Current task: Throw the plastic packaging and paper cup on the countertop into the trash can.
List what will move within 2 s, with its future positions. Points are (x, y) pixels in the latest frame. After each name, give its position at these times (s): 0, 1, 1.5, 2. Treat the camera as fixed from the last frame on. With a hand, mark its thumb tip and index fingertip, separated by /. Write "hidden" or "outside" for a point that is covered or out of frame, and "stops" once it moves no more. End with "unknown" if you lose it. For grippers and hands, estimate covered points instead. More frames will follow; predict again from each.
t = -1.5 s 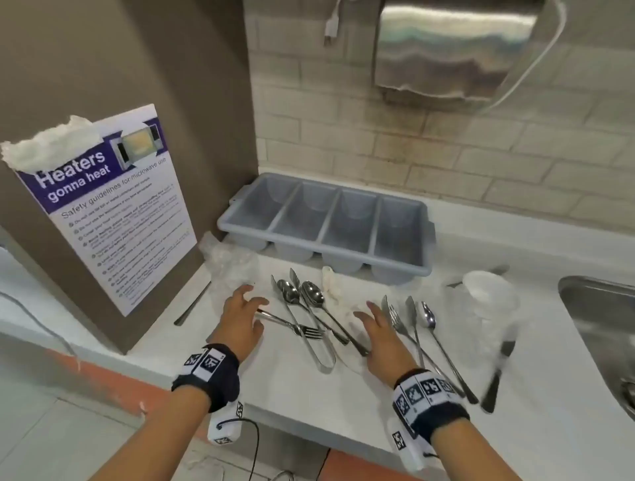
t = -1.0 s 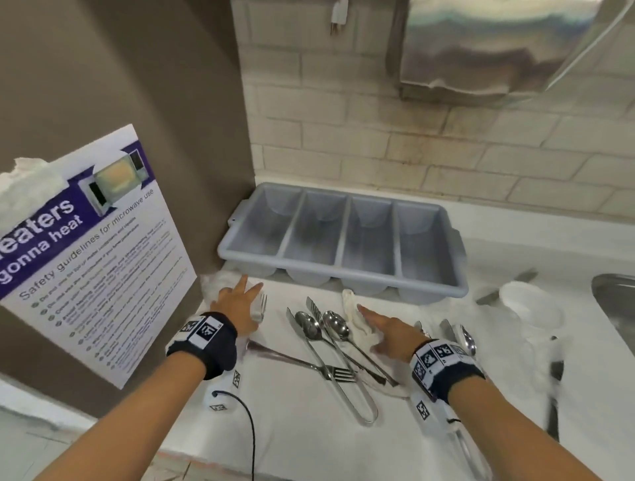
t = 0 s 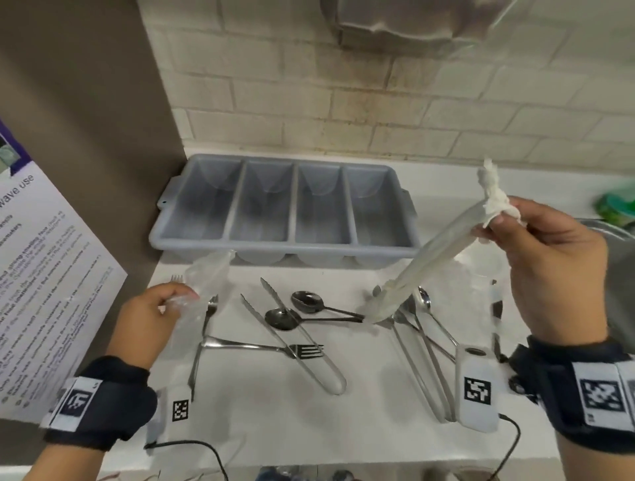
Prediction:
clear plastic bag: (198, 288) (397, 301) (436, 305) (429, 250)
long white paper wrapper: (446, 243) outside outside hidden
crumpled clear plastic wrap: (459, 293) (459, 293) (459, 293) (478, 296)
left hand: (177, 308)/(197, 299) (387, 302)/(412, 277) (447, 328)/(452, 320) (454, 281)/(477, 266)
right hand: (501, 216)/(497, 203) outside outside unknown

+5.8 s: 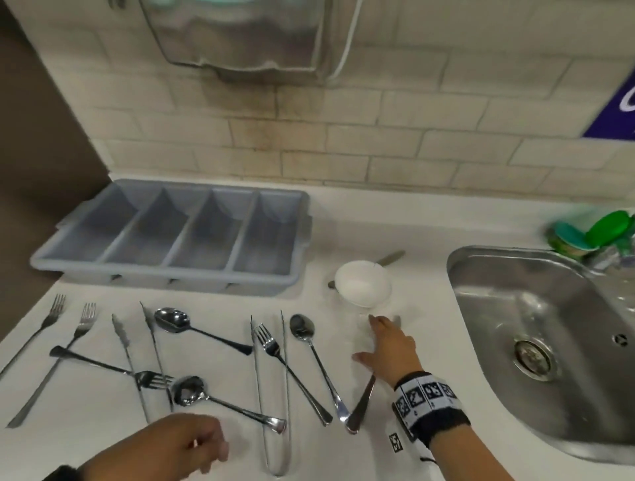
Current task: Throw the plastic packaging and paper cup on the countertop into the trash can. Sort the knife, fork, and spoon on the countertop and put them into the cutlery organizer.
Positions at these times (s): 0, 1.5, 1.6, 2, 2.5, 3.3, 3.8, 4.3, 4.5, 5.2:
white paper cup: (362, 284) outside outside outside outside outside hidden hidden hidden hidden
small clear plastic piece: (365, 322) outside outside outside hidden hidden hidden hidden hidden hidden
steel table knife: (367, 394) (367, 394) (367, 394) (367, 394) (367, 394) (367, 394) (367, 394) (367, 394) (374, 377) (400, 332)
slotted steel tongs: (271, 392) (271, 392) (271, 392) (271, 392) (271, 392) (271, 392) (271, 392) (271, 392) (275, 396) (288, 363)

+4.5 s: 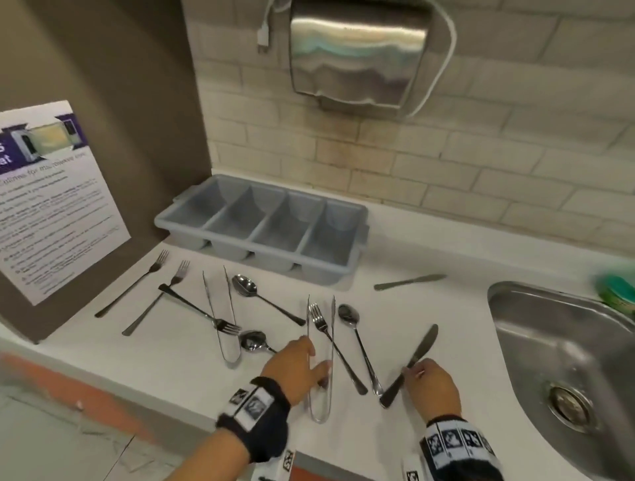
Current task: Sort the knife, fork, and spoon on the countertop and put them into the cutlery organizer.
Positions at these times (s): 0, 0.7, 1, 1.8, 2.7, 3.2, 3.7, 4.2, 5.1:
steel table knife: (410, 365) (438, 332) (408, 245) (332, 246) stops
slotted steel tongs: (320, 362) (334, 340) (331, 288) (283, 210) (295, 233) stops
steel spoon: (360, 345) (360, 345) (360, 345) (360, 345) (356, 337) (352, 323) (287, 243) (251, 224) (258, 224)
steel spoon: (270, 349) (270, 349) (270, 349) (270, 349) (270, 349) (274, 381) (195, 297) (153, 263) (247, 222)
left hand: (332, 360)/(316, 353) (332, 340)/(327, 332) (327, 306)/(327, 292) (284, 208)/(280, 206) (297, 243)/(300, 234) (276, 377)/(276, 377) (189, 273)/(213, 279) (137, 263)/(150, 247) (223, 224)/(237, 219)
right hand: (405, 369)/(409, 377) (430, 341)/(433, 345) (401, 259)/(404, 250) (333, 250)/(328, 238) (355, 348)/(360, 350) (355, 332)/(356, 336) (287, 261)/(278, 237) (232, 224)/(240, 225) (270, 326)/(272, 319)

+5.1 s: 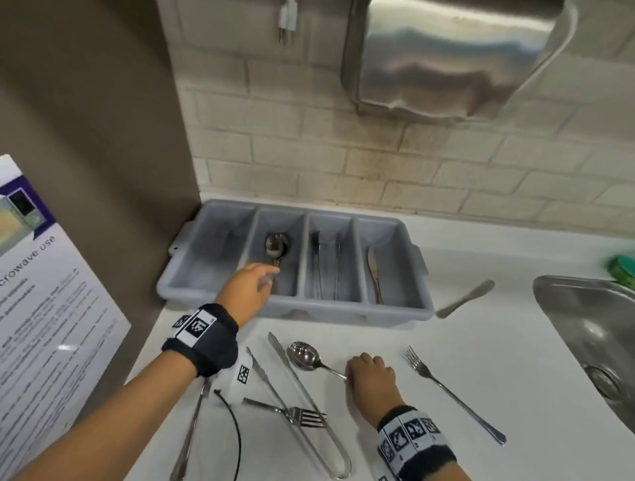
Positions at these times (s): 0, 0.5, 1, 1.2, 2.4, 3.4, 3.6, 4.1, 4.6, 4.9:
plain steel tongs: (303, 407) (303, 407) (303, 407) hidden hidden (324, 266) stops
steel spoon: (330, 370) (306, 322) (283, 277) (274, 260) stops
steel fork: (281, 410) (281, 410) (281, 410) (281, 410) (281, 410) (222, 236) (229, 266) (215, 266) stops
steel fork: (454, 396) (454, 396) (454, 396) (454, 396) hidden (405, 412) (362, 409) (240, 249) (222, 259) (211, 265)

